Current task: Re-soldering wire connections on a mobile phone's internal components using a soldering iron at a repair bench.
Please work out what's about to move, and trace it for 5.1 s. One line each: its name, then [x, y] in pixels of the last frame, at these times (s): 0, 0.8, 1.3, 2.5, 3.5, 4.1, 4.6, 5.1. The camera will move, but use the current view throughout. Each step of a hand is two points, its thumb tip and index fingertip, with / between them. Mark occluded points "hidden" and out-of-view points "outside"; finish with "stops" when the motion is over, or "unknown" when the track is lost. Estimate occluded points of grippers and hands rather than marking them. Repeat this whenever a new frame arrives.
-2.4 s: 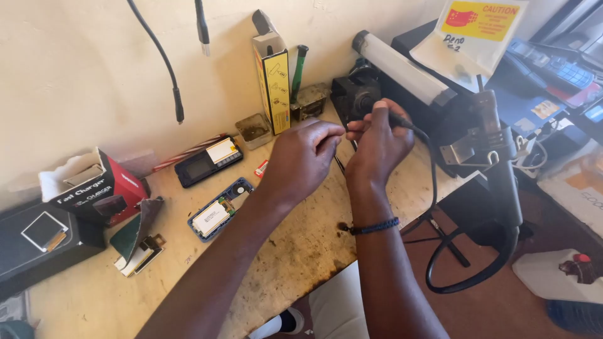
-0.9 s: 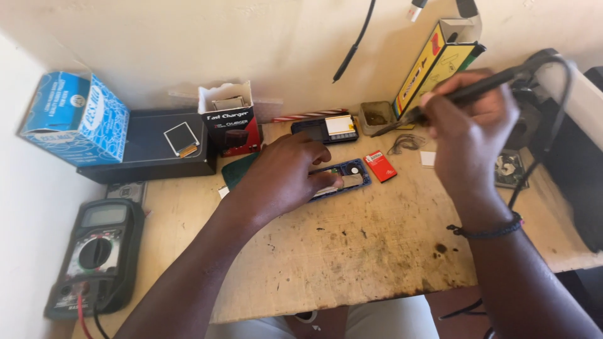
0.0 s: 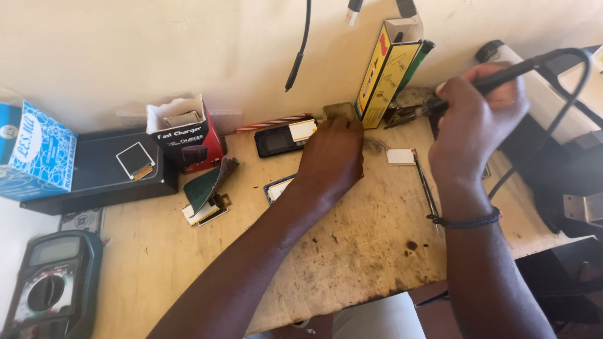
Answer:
black soldering iron: [462, 91] [393, 82] [386, 82] [376, 92] [374, 93] [374, 93] [372, 94] [370, 82]
coil of solder wire: [374, 146] [278, 111] [271, 110] [271, 110] [270, 110] [270, 110] [270, 111] [285, 154]
left hand: [349, 156]/[353, 140] [281, 126]/[282, 98] [273, 111]/[278, 120] [273, 111]/[277, 122] [270, 111]/[276, 121] [272, 111]/[276, 122] [272, 113]/[276, 125] [288, 148]/[275, 166]
right hand: [443, 85]/[461, 81] [379, 69]/[388, 73] [375, 74]/[387, 79] [373, 103]/[380, 90] [371, 105]/[379, 89] [372, 106]/[380, 90] [370, 107]/[378, 92] [382, 62]/[385, 73]

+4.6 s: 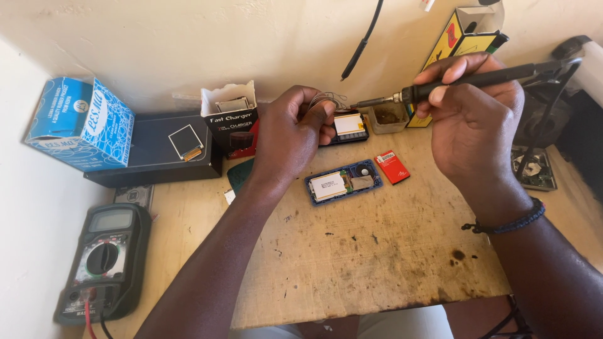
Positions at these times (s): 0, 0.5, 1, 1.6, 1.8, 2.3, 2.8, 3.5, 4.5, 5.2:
black soldering iron: [443, 88] [446, 74] [441, 76] [453, 87] [449, 90] [446, 95] stops
coil of solder wire: [326, 101] [335, 146] [337, 143] [336, 123] [334, 123] [329, 121] [330, 121] [331, 121] [330, 122] [332, 153]
left hand: [327, 103]/[330, 115] [340, 141]/[324, 158] [327, 132]/[332, 151] [320, 123]/[328, 129] [321, 125]/[328, 130] [320, 124]/[330, 130] [328, 123]/[330, 131] [336, 123]/[333, 130] [338, 125]/[334, 132] [333, 149]/[322, 149]
right hand: [437, 101]/[451, 85] [466, 51]/[464, 64] [458, 64]/[459, 66] [434, 86]/[465, 75] [424, 93]/[457, 80] [415, 97]/[449, 85] [417, 99]/[451, 85] stops

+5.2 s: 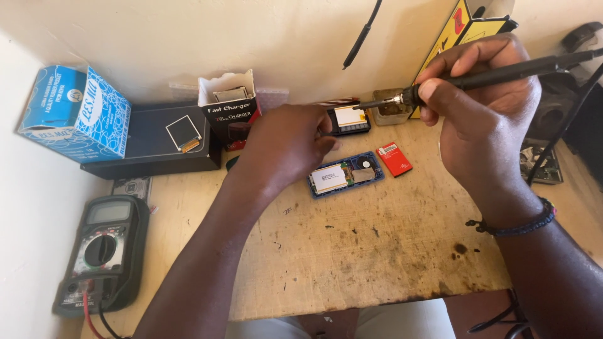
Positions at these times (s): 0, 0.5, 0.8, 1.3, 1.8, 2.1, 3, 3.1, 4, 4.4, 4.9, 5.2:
black soldering iron: [456, 85] [459, 82] [459, 77] [458, 65] [459, 80] [448, 78] [465, 63] [469, 60] [416, 95] stops
coil of solder wire: [334, 144] [320, 147] stops
green-backed piece of sandpaper: [232, 164] [232, 164] [254, 149] [292, 125] [334, 101] [329, 96] [330, 94] [334, 95] [295, 141] [288, 148] [282, 154] [270, 158]
left hand: [334, 141]/[323, 141] [276, 139]/[255, 155] [285, 151]/[265, 170] [284, 156]/[274, 133] [325, 103]/[301, 109] [320, 101]/[293, 105] [318, 98]/[283, 104] [318, 98]/[279, 102] [257, 160]/[270, 158] [250, 161]/[262, 163] [261, 164]/[269, 165] [299, 156]/[284, 149]
right hand: [425, 87]/[461, 74] [428, 83]/[464, 71] [431, 79]/[464, 66] [453, 49]/[461, 55] [420, 85]/[456, 77] [422, 86]/[447, 73] [475, 41]/[494, 54] [479, 40]/[485, 60] [378, 100]/[394, 99] [375, 102]/[391, 100] stops

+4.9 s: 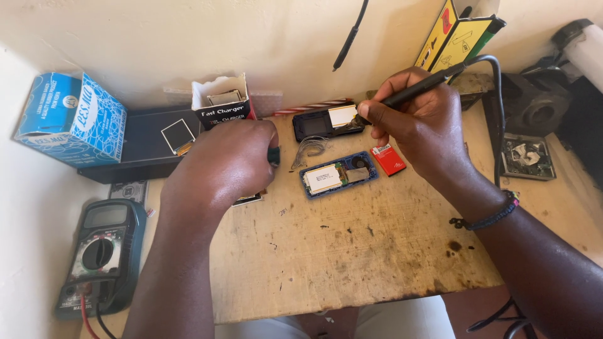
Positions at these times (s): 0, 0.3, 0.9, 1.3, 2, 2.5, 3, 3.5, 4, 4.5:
black soldering iron: [398, 99] [400, 98] [411, 108] [418, 119] [399, 134] stops
green-backed piece of sandpaper: [274, 155] [262, 160] [239, 168] stops
left hand: [253, 166]/[262, 167] [291, 158]/[276, 151] [332, 199]/[315, 173] [332, 188]/[317, 172] [334, 194]/[317, 167] stops
right hand: [362, 105]/[375, 105] [363, 105]/[378, 103] [375, 111]/[394, 118] [378, 121]/[392, 127] [355, 133]/[372, 139] [355, 135]/[369, 141] stops

